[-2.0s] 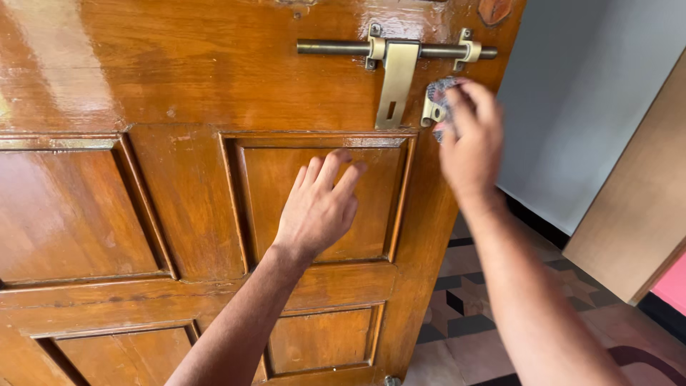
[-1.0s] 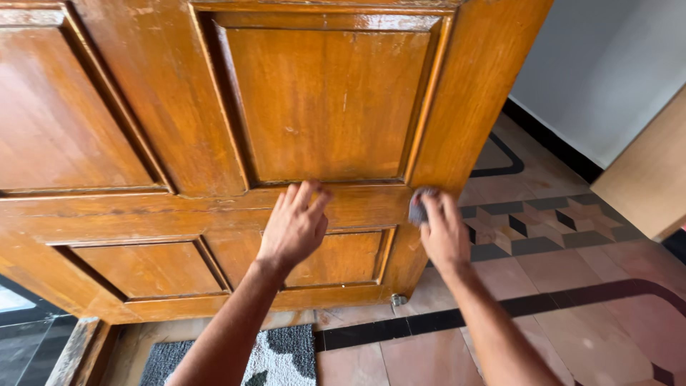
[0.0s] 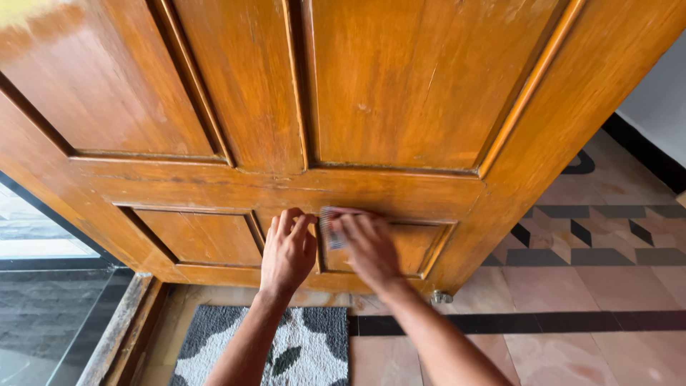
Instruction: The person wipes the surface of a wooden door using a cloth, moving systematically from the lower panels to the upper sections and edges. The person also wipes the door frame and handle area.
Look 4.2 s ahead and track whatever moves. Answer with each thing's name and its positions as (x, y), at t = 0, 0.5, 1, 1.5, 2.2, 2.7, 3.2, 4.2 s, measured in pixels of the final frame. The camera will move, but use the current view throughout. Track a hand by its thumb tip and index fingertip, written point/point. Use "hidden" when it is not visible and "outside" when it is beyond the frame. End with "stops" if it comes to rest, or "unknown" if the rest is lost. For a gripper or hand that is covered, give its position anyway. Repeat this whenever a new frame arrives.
red and grey checked cloth: (338, 224) (417, 239) (326, 243) (391, 261) (308, 261) (309, 248) (439, 253) (361, 265)
left hand: (306, 232)/(313, 218) (330, 250)/(334, 238) (304, 250)/(309, 240) (324, 298)/(325, 291) (295, 282)/(297, 279) (281, 255)/(285, 252) (372, 293)/(375, 290) (331, 292)/(336, 296)
right hand: (344, 235)/(334, 219) (426, 255)/(423, 232) (333, 256)/(326, 234) (398, 269)/(394, 255) (320, 252)/(319, 241) (319, 244)/(313, 233) (456, 267)/(445, 246) (367, 257)/(375, 255)

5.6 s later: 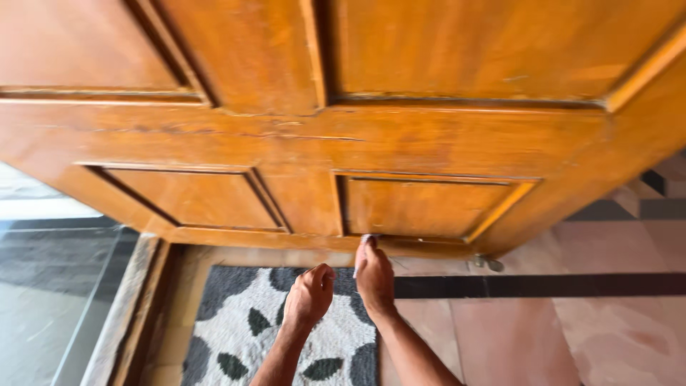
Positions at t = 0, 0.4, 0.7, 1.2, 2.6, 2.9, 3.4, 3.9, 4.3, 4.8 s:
red and grey checked cloth: (364, 249) (312, 233) (268, 128) (281, 244) (321, 217) (439, 235) (590, 239) (503, 248) (481, 239) (353, 262)
left hand: (329, 274)/(329, 275) (274, 266)/(283, 267) (235, 219)/(241, 214) (236, 270)/(245, 271) (307, 262)/(315, 260) (331, 263)/(338, 263) (384, 252)/(384, 224) (376, 228)/(377, 197) (382, 210)/(380, 187) (335, 242)/(326, 229)
right hand: (363, 249)/(365, 251) (313, 225)/(316, 211) (291, 156)/(274, 134) (299, 243)/(283, 232) (344, 228)/(331, 208) (445, 250)/(441, 231) (603, 242)/(626, 229) (506, 255)/(513, 235) (485, 237)/(494, 229) (359, 250)/(354, 233)

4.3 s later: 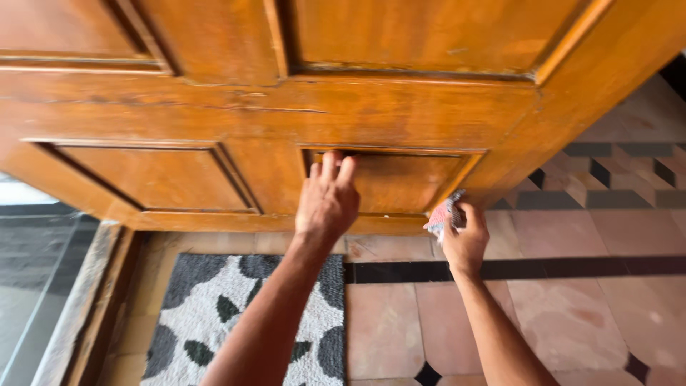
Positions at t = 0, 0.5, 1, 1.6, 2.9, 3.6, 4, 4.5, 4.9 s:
red and grey checked cloth: (445, 216) (321, 239) (30, 227) outside (23, 152) (84, 234) (119, 216) (194, 233) outside
left hand: (350, 187)/(349, 163) (302, 220)/(293, 206) (57, 207)/(80, 206) outside (49, 177)/outside (81, 230)/(106, 221) (131, 232)/(122, 226) (183, 235)/(197, 231) outside
right hand: (449, 214)/(458, 205) (326, 228)/(322, 210) (27, 185)/(51, 194) (24, 124)/outside (35, 118)/outside (131, 220)/(111, 205) (204, 228)/(195, 223) (183, 224)/(176, 221) (195, 234)/(189, 229)

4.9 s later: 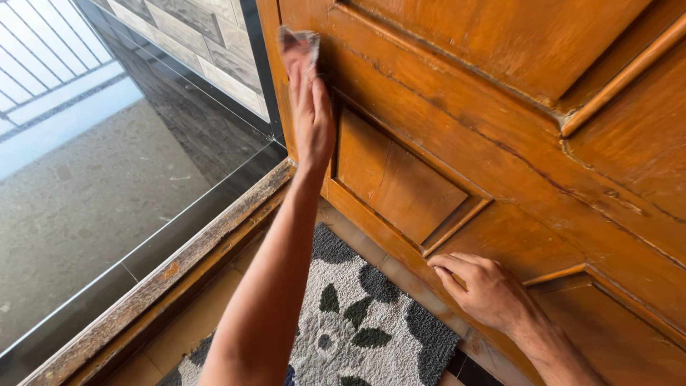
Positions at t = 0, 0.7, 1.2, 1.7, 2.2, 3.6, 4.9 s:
red and grey checked cloth: (299, 50) (337, 206) (387, 199) (484, 255) (407, 255) (383, 60) (544, 213)
left hand: (317, 82)/(308, 57) (345, 205)/(350, 201) (422, 220)/(398, 201) (504, 302)/(497, 267) (407, 249)/(415, 253) (388, 75)/(379, 70) (494, 225)/(530, 201)
right hand: (440, 272)/(433, 262) (471, 299)/(461, 286) (475, 289)/(468, 280) (538, 277)/(531, 268) (529, 272)/(523, 262) (516, 291)/(499, 276) (465, 315)/(460, 310)

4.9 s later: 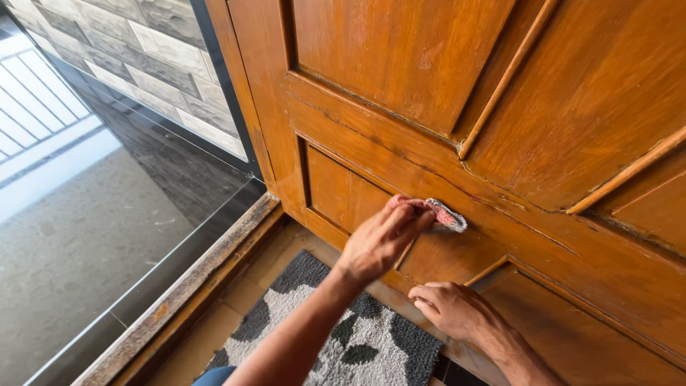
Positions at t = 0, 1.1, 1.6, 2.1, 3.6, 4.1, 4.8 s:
red and grey checked cloth: (442, 214) (256, 43) (304, 165) (318, 149) (348, 261) (380, 292) (365, 275)
left hand: (413, 226)/(431, 207) (263, 55)/(253, 41) (301, 152)/(294, 146) (322, 164)/(322, 144) (329, 193)/(337, 210) (372, 259)/(365, 251) (327, 249)/(335, 247)
right hand: (417, 302)/(415, 300) (431, 309)/(427, 303) (433, 319)/(428, 308) (433, 318)/(427, 312) (380, 286)/(374, 270) (371, 296)/(369, 278) (412, 254)/(402, 264)

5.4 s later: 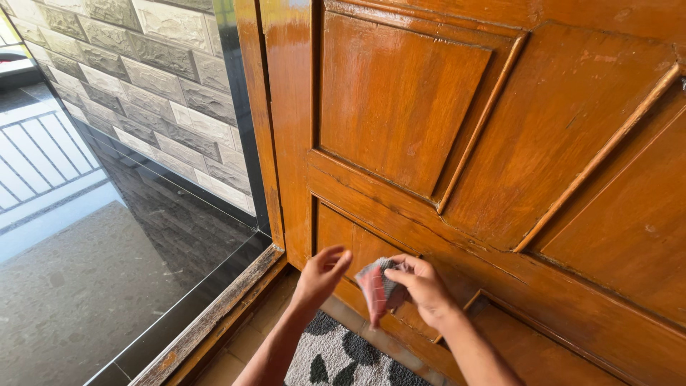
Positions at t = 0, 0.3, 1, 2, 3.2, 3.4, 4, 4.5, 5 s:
red and grey checked cloth: (381, 287) (382, 298) (359, 282) (341, 239) (311, 197) (249, 83) (284, 141) (332, 56) (461, 76)
left hand: (348, 259)/(347, 256) (346, 294)/(356, 292) (323, 273)/(329, 275) (334, 187)/(328, 190) (300, 182)/(308, 183) (256, 85)/(246, 55) (289, 140)/(282, 138) (343, 79)/(335, 22) (451, 92)/(460, 44)
right hand: (388, 269)/(384, 264) (397, 267)/(391, 263) (393, 263)/(390, 261) (376, 259)/(358, 243) (375, 208)/(353, 202) (393, 232)/(376, 224) (410, 276)/(395, 268) (407, 271)/(392, 264) (414, 266)/(397, 260)

